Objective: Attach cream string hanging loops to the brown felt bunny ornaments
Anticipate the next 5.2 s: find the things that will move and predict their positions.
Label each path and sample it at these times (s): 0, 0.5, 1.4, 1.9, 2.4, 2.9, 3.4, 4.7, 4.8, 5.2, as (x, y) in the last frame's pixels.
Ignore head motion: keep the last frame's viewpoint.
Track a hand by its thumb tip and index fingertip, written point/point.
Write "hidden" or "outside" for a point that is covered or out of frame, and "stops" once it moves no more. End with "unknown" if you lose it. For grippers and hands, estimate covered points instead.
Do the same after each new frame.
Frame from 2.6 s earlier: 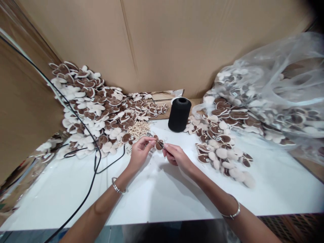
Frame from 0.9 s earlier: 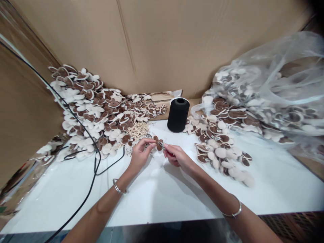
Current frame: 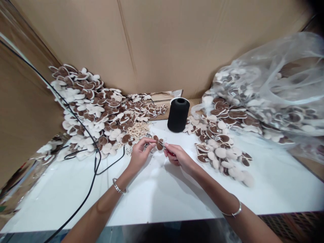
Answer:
red thread snips: (166, 148) (165, 148) (171, 142) (168, 144) (166, 144) (167, 146) (168, 143) (162, 151) stops
left hand: (155, 144)/(155, 142) (155, 144)/(155, 144) (156, 146)/(152, 141) (157, 145)/(155, 149) (155, 143)/(153, 149) (155, 143)/(150, 149) (157, 143)/(154, 149) stops
right hand: (165, 142)/(168, 155) (165, 144)/(168, 157) (167, 142)/(164, 144) (162, 147)/(163, 140) (159, 149)/(163, 149) (167, 140)/(167, 151) (163, 146)/(166, 149) (163, 145)/(162, 158) stops

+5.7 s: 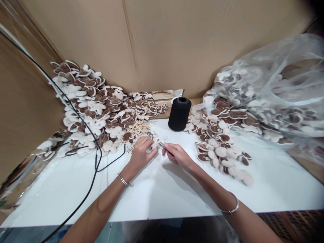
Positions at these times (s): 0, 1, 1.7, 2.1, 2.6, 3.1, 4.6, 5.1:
brown and cream felt bunny ornament: (155, 144) (155, 145) (156, 144) (156, 145) (156, 144) (156, 145) (162, 150) (161, 148)
red thread snips: (165, 147) (164, 148) (165, 148) (164, 149) (167, 145) (165, 148) (171, 143) (171, 142)
left hand: (156, 146)/(154, 148) (156, 146)/(154, 149) (156, 146)/(154, 148) (156, 147)/(156, 150) (157, 146)/(154, 149) (156, 147)/(155, 149) (160, 148)/(162, 146) (158, 144)/(159, 141)
right hand: (165, 143)/(164, 155) (164, 144)/(164, 156) (164, 143)/(165, 156) (163, 144)/(164, 157) (166, 142)/(166, 154) (163, 144)/(165, 157) (164, 145)/(167, 149) (164, 145)/(164, 146)

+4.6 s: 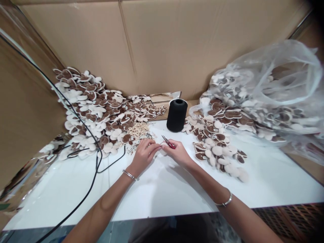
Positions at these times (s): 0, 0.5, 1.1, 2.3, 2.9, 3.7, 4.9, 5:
red thread snips: (169, 142) (168, 141) (168, 141) (178, 140) stops
left hand: (158, 149)/(161, 147) (156, 144)/(157, 141) (157, 145)/(158, 143) (159, 148)/(161, 150) (159, 146)/(159, 148) (150, 141)/(150, 136) (156, 147)/(158, 148) (157, 148)/(159, 149)
right hand: (162, 145)/(165, 149) (162, 145)/(163, 146) (162, 145)/(163, 146) (163, 142)/(160, 144) (161, 148)/(158, 142) (164, 147)/(163, 144) (163, 145)/(169, 146) (163, 145)/(169, 146)

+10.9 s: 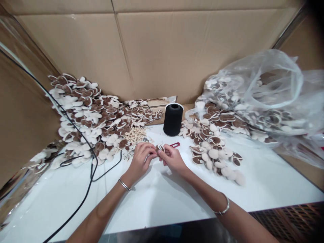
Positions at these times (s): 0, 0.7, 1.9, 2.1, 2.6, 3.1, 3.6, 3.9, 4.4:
right hand: (159, 151)/(164, 156) (158, 151)/(164, 156) (156, 153)/(158, 154) (156, 156)/(157, 155) (158, 159)/(156, 156) (158, 158)/(156, 156) (155, 161)/(155, 159) (155, 160)/(154, 158) (156, 156)/(156, 155)

